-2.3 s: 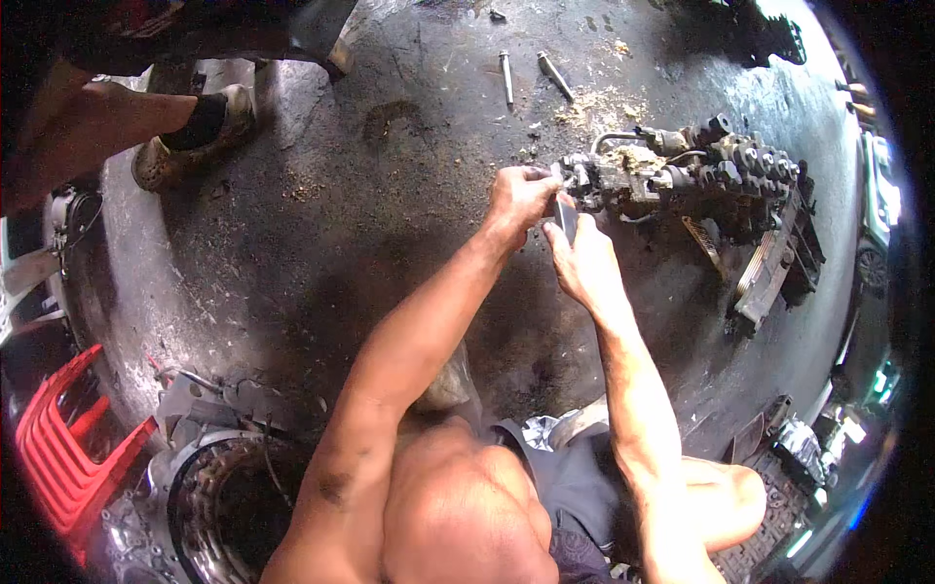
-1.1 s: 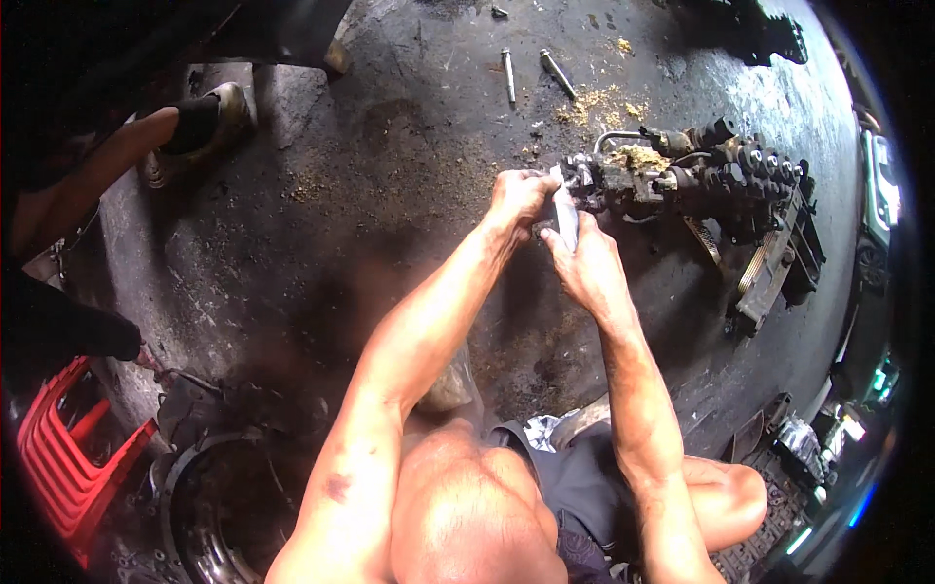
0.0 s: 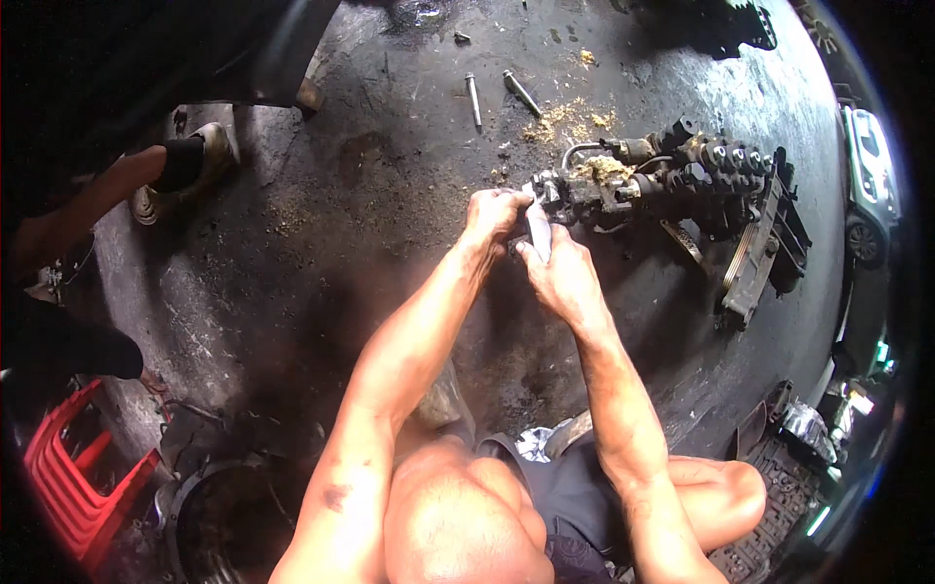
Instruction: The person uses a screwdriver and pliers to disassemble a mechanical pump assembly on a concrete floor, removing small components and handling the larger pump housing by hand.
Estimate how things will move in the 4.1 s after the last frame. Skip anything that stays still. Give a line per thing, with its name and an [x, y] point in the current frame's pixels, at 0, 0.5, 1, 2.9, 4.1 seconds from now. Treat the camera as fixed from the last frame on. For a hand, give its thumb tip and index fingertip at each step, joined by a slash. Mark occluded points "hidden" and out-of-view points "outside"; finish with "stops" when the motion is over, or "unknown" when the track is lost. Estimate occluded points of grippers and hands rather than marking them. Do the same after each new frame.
red and black utility knife: [539, 232] [543, 226] [538, 242] [572, 228] [572, 255]
left hand: [528, 191]/[527, 196] [537, 179]/[535, 188] [465, 172]/[471, 188] [461, 184]/[466, 193] [463, 181]/[469, 190]
right hand: [524, 242]/[545, 233] [525, 230]/[537, 220] [533, 207]/[527, 222] [578, 233]/[575, 225] [572, 260]/[578, 240]

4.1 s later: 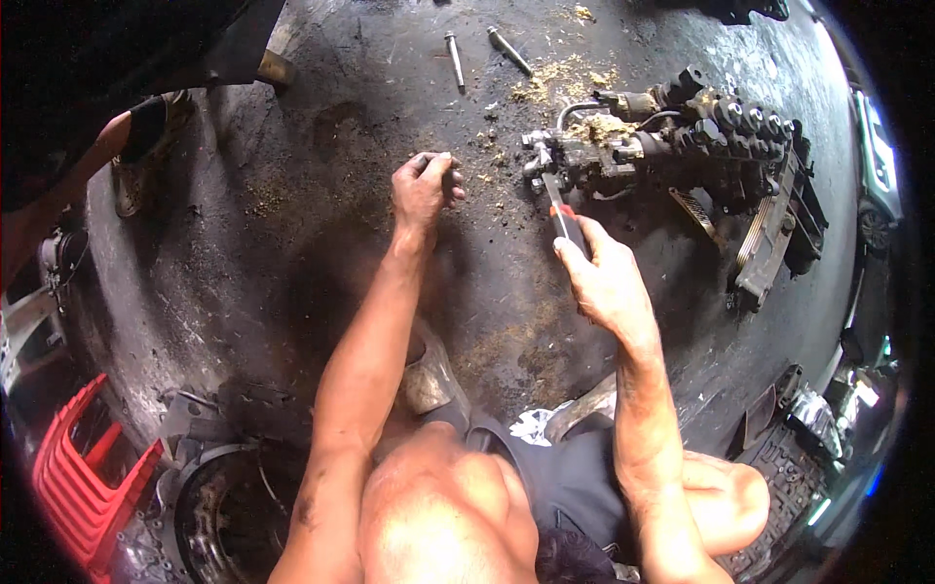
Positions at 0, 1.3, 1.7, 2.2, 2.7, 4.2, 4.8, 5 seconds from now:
red and black utility knife: [567, 228] [574, 199] [573, 203] [573, 229] [579, 216] [558, 191] [542, 203] [579, 195]
left hand: [446, 150]/[453, 160] [443, 154]/[451, 163] [447, 156]/[454, 164] [449, 161]/[457, 172] [437, 145]/[444, 156] [424, 165]/[414, 144] [398, 215]/[396, 188] [387, 253]/[390, 236]
right hand: [567, 233]/[574, 210] [567, 208]/[580, 188] [568, 200]/[578, 193] [574, 206]/[565, 206] [585, 198]/[559, 198] [561, 199]/[553, 212] [540, 191]/[527, 216] [563, 207]/[554, 202]

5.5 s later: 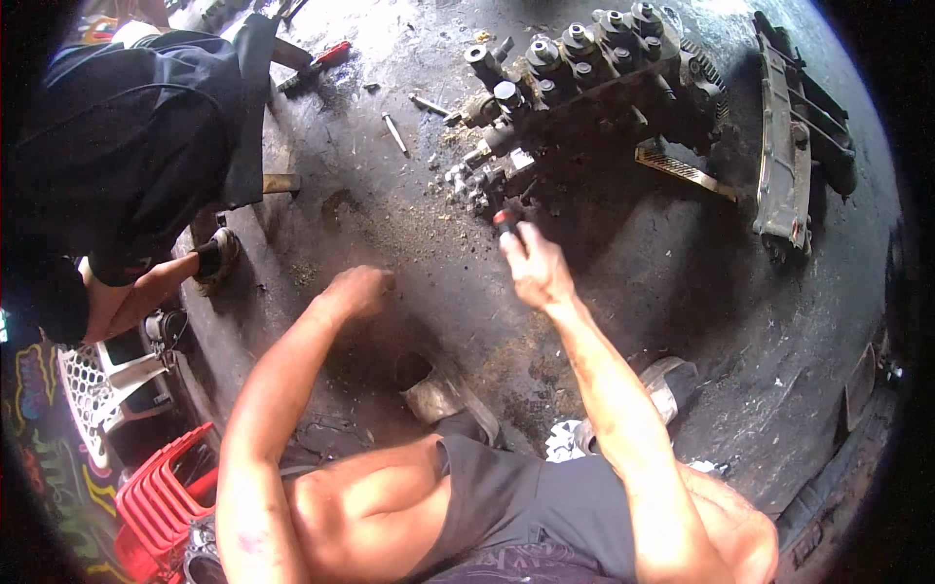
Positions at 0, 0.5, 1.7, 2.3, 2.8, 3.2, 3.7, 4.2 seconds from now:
red and black utility knife: [510, 232] [498, 247] [526, 230] [532, 231] [534, 224] [533, 228] [529, 233] [547, 227]
left hand: [382, 295]/[387, 284] [388, 290]/[397, 277] [398, 279]/[402, 267] [405, 276]/[405, 268] [404, 279]/[405, 270] [404, 280]/[408, 269] stops
right hand: [505, 234]/[510, 231] [501, 242]/[503, 231] [528, 225]/[526, 232] [529, 226]/[531, 237] [533, 222]/[536, 231] [532, 224]/[525, 224] [538, 225]/[534, 234] [548, 219]/[544, 228]

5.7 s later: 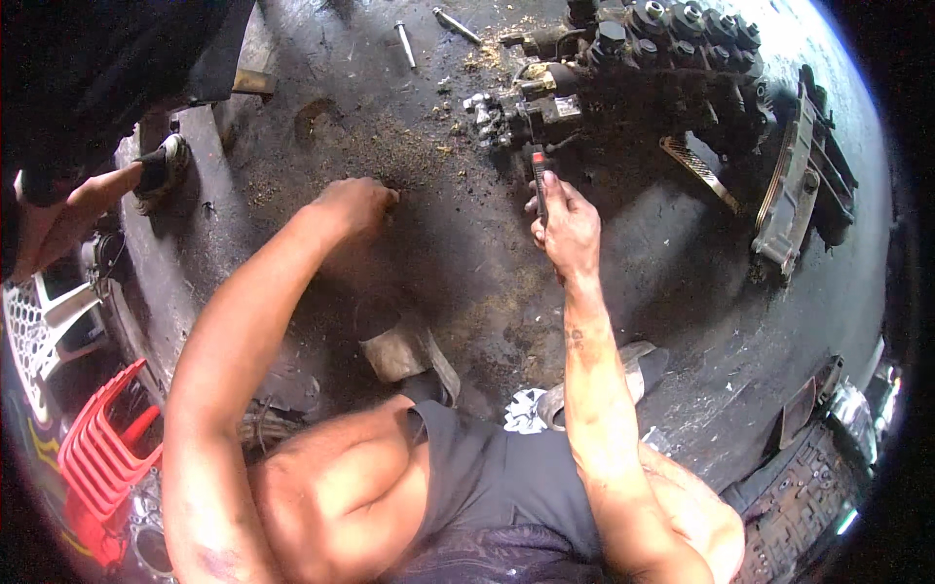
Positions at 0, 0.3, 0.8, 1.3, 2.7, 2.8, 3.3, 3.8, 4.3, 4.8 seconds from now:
red and black utility knife: [541, 178] [542, 175] [542, 176] [541, 175] [517, 203] [506, 197] [541, 196] [538, 186] [537, 195] [515, 203]
right hand: [552, 170]/[536, 186] [553, 168]/[535, 184] [547, 174]/[542, 188] [554, 167]/[540, 187] [529, 194]/[505, 198] [523, 196]/[504, 205] [540, 193]/[545, 184] [538, 187]/[540, 185] [532, 195]/[545, 181] [509, 217]/[519, 196]

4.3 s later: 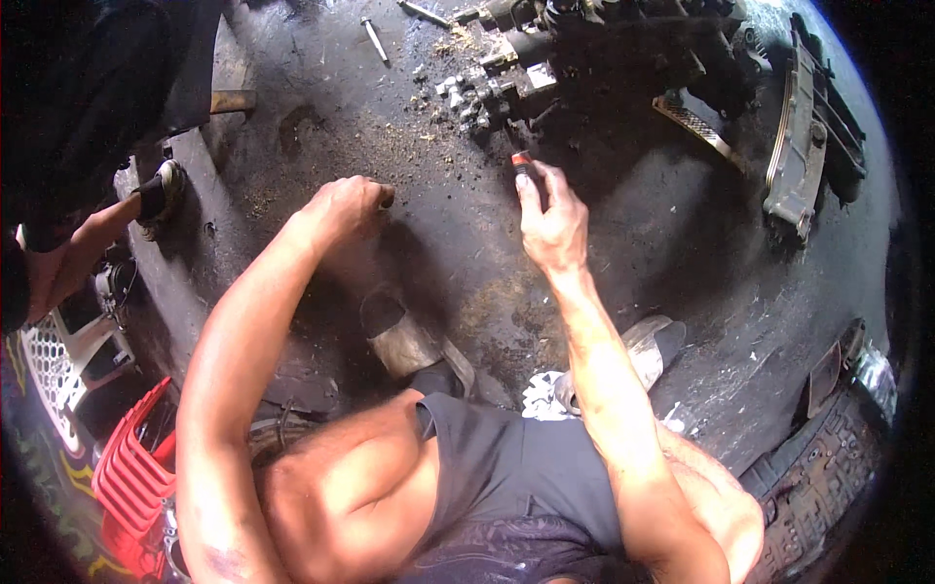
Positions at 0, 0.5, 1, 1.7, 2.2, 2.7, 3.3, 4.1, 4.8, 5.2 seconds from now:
red and black utility knife: [526, 172] [504, 183] [505, 165] [499, 168] [475, 168] [476, 152] [489, 157] [480, 184] [468, 183] [482, 195]
right hand: [520, 174]/[533, 157] [500, 199]/[508, 175] [500, 171]/[512, 150] [503, 170]/[510, 151] [479, 172]/[486, 160] [482, 157]/[494, 134] [472, 150]/[483, 138] [482, 183]/[487, 150] [464, 169]/[458, 176] [474, 189]/[474, 194]

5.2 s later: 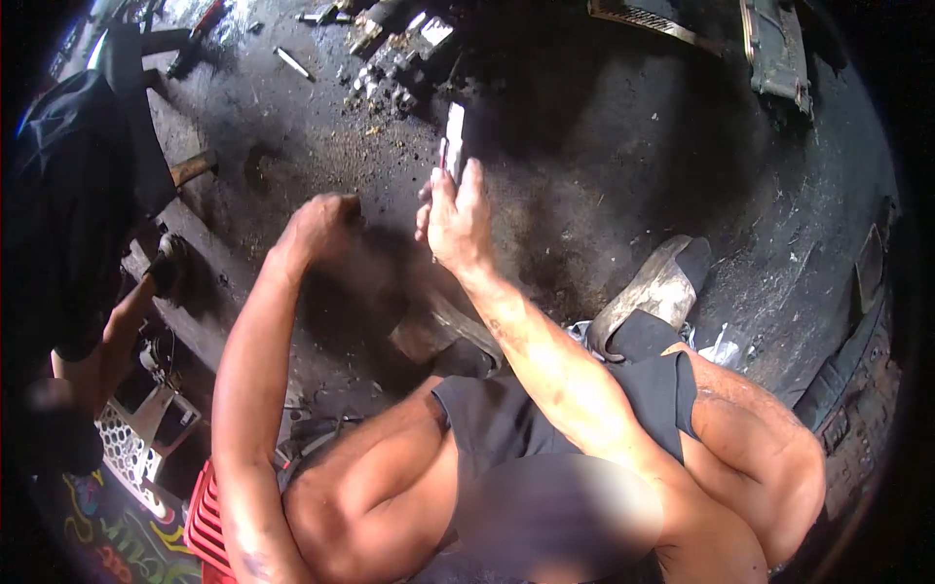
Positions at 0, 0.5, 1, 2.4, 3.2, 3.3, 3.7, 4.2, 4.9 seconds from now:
red and black utility knife: [449, 164] [460, 166] [453, 151] [522, 102] [525, 87] [497, 159] [517, 132] [437, 85] hidden
left hand: [358, 213]/[350, 207] [357, 214]/[351, 209] [366, 213]/[359, 208] [366, 207]/[369, 199] [362, 203]/[363, 197] [381, 191]/[380, 188] [387, 185]/[387, 175] [353, 193]/[354, 180] [361, 127]/[363, 112]
right hand: [437, 161]/[441, 164] [462, 155]/[452, 160] [460, 117]/[446, 134] [518, 89]/[552, 97] [500, 107]/[527, 104] [506, 152]/[534, 140] [538, 149]/[537, 129] [452, 98]/[471, 88] unknown

